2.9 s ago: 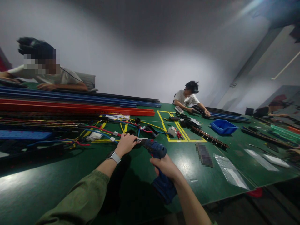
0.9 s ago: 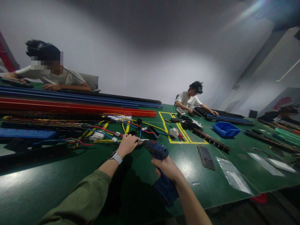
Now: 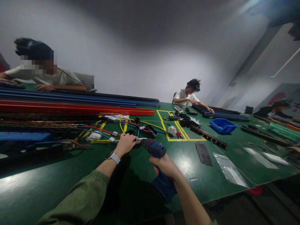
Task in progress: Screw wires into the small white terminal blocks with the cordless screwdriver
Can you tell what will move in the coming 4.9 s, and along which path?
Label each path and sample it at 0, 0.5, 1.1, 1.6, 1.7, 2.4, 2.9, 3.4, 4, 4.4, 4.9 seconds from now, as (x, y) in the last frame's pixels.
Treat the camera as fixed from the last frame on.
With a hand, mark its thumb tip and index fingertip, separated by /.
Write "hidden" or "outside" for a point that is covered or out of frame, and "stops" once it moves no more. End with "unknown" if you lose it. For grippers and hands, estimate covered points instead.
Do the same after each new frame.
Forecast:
blue cordless screwdriver: (159, 161) (159, 161) (159, 161) (169, 161) (168, 152) (167, 143) (167, 143) (167, 145) (163, 160) (161, 161) (159, 160)
right hand: (151, 160)/(151, 160) (152, 160)/(151, 160) (151, 160)/(151, 160) (161, 154)/(159, 153) (163, 148)/(161, 146) (200, 149)/(202, 144) (184, 150)/(184, 138) (161, 141)/(160, 138) (152, 156)/(154, 155) (150, 158)/(151, 156) (149, 158)/(150, 154)

